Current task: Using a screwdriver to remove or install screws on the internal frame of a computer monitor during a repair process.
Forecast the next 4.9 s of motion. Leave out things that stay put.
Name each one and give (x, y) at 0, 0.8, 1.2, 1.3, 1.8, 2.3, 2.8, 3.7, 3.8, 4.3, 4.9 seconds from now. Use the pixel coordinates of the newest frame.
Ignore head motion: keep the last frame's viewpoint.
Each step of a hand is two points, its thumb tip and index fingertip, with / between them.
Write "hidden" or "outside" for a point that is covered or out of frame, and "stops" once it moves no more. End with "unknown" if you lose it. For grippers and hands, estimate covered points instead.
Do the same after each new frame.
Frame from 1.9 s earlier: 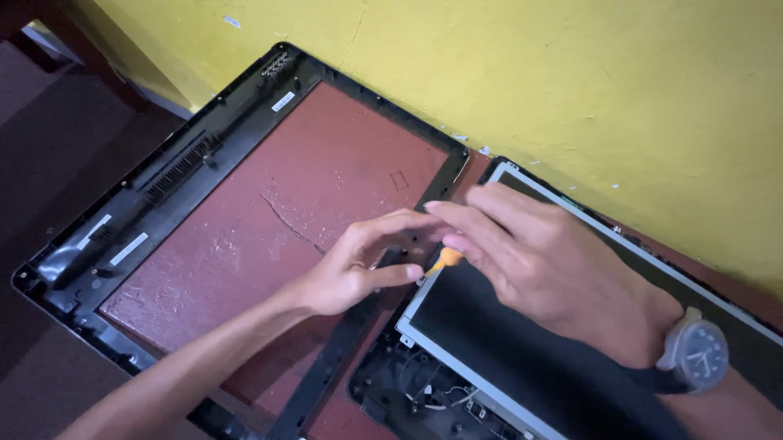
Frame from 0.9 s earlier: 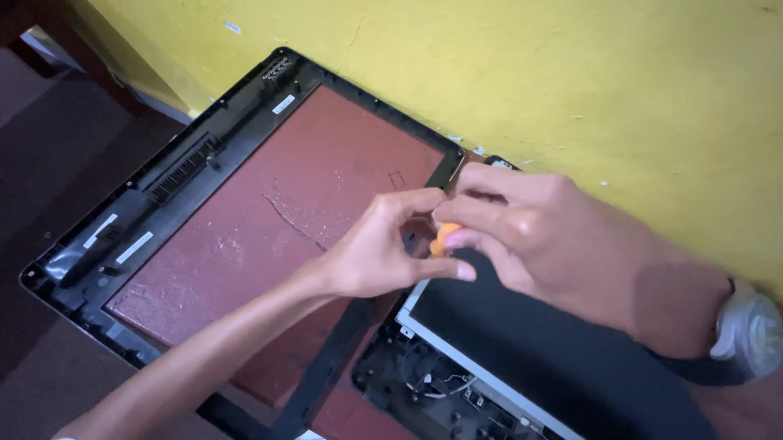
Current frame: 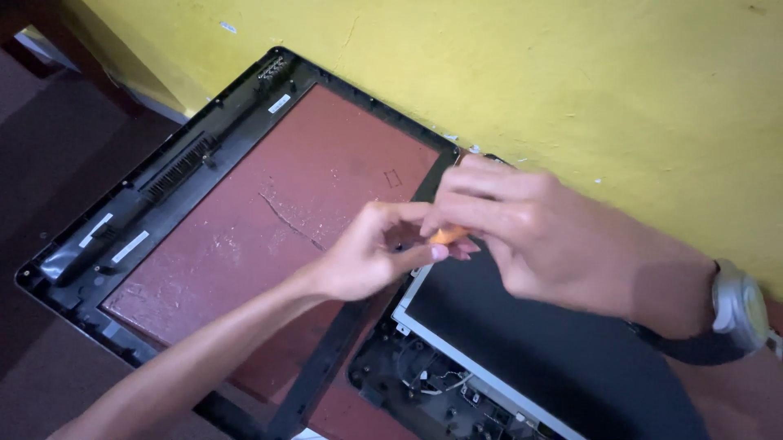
orange screwdriver with red cap: (447, 235) (450, 234) (452, 239) (454, 218) (453, 236) (447, 225) (467, 233) outside outside outside outside
small screw: hidden hidden hidden hidden hidden hidden (421, 265) (754, 392) outside outside outside
left hand: (456, 259)/(469, 240) (460, 257)/(448, 240) (458, 254)/(438, 232) (463, 249)/(440, 216) (462, 260)/(468, 238) (449, 261)/(450, 230) (423, 268)/(420, 266) (642, 312)/(613, 310) (782, 363)/(742, 354) outside outside
right hand: (478, 221)/(438, 234) (446, 251)/(423, 221) (451, 254)/(429, 229) (449, 231)/(436, 212) (474, 226)/(449, 240) (448, 250)/(447, 250) (464, 240)/(464, 246) outside outside outside outside

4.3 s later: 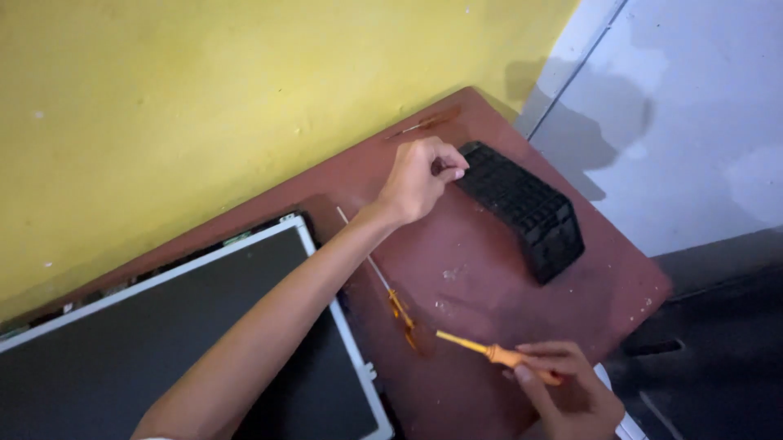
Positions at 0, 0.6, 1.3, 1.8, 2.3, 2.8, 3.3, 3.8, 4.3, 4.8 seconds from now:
orange screwdriver with red cap: (502, 356) (504, 364) (374, 304) outside outside outside outside outside outside outside
left hand: (459, 172)/(466, 171) (449, 174)/(474, 163) outside outside outside outside outside outside outside outside
right hand: (518, 362)/(524, 362) (525, 373)/(530, 367) (377, 304)/(395, 245) outside outside outside outside outside outside outside

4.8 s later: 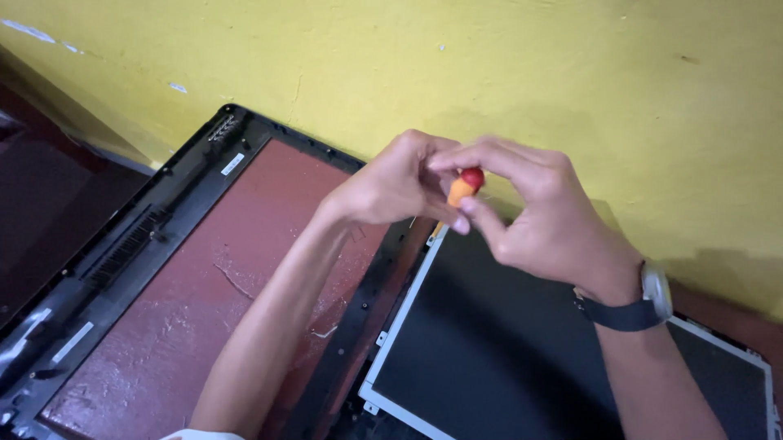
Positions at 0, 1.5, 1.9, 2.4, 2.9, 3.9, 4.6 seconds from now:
orange screwdriver with red cap: (460, 191) (456, 185) (468, 189) (461, 188) (464, 186) (467, 191) (484, 191)
left hand: (470, 231)/(463, 198) (476, 223)/(462, 198) (476, 220)/(481, 179) (483, 228)/(474, 186) (473, 221)/(493, 173) (426, 248)/(429, 244) (423, 230)/(421, 242)
right hand: (456, 196)/(437, 169) (448, 188)/(463, 156) (471, 187)/(457, 160) (457, 180)/(463, 163) (484, 174)/(463, 156) (455, 194)/(462, 170) (473, 187)/(480, 170)

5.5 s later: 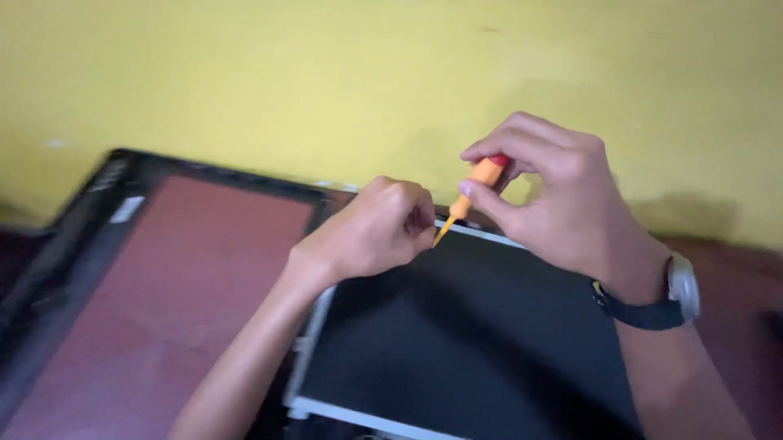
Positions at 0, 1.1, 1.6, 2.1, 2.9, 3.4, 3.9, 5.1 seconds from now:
orange screwdriver with red cap: (473, 189) outside outside (457, 195) (368, 143) (370, 143) (367, 146) (363, 141)
small screw: (433, 246) outside hidden hidden hidden hidden hidden hidden
left hand: (422, 227)/(425, 233) (781, 320)/outside (745, 262)/(754, 264) (360, 179)/(374, 173) (345, 197)/(364, 185) (346, 197)/(364, 185) (346, 198)/(365, 185) (360, 155)/(369, 117)
right hand: (463, 180)/(466, 160) outside outside (458, 198)/(481, 153) (365, 141)/(372, 102) (366, 137)/(373, 100) (363, 139)/(368, 106) (365, 125)/(348, 114)

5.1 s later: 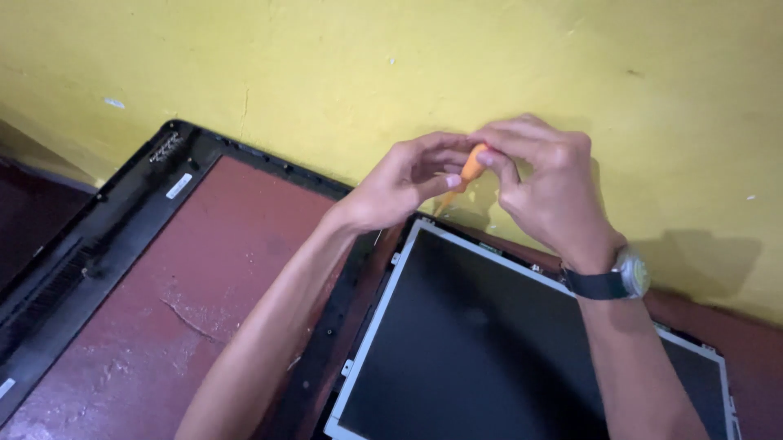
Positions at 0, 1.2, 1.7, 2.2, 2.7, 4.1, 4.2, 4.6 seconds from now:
orange screwdriver with red cap: (471, 169) (469, 179) (461, 171) (470, 172) (472, 174) (474, 168) (473, 172) (475, 189)
left hand: (463, 182)/(478, 143) (475, 197)/(462, 178) (483, 199)/(474, 159) (481, 194)/(487, 171) (479, 192)/(478, 152) (480, 196)/(476, 173) (480, 194)/(483, 176) (423, 214)/(438, 217)
right hand: (481, 153)/(467, 139) (449, 160)/(469, 152) (457, 158)/(466, 149) (487, 160)/(468, 153) (489, 165)/(461, 155) (476, 167)/(471, 144) (487, 170)/(473, 157) (477, 181)/(474, 182)

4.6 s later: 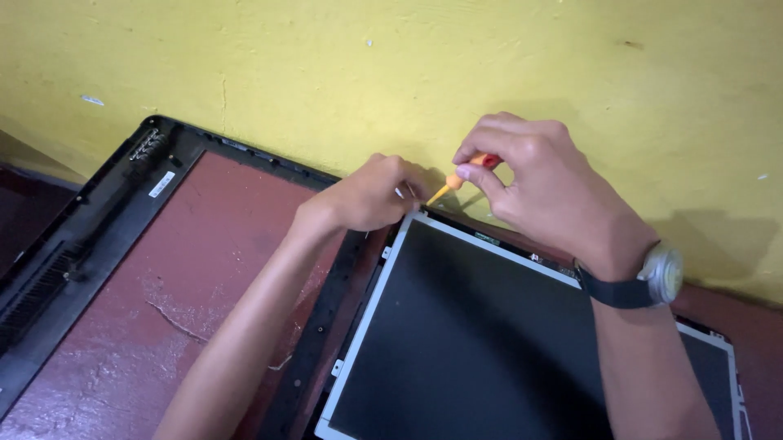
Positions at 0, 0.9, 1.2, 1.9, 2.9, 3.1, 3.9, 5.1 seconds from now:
orange screwdriver with red cap: (462, 176) (532, 170) outside outside outside outside outside outside
small screw: (423, 209) (455, 198) (641, 287) outside hidden hidden hidden hidden
left hand: (414, 204)/(429, 207) (455, 204)/(455, 204) (637, 285)/(646, 289) outside outside (709, 299)/(724, 305) (487, 247)/(497, 246) (734, 332)/(756, 335)
right hand: (464, 168)/(461, 169) (542, 156)/(548, 157) outside outside outside outside (780, 258)/outside outside

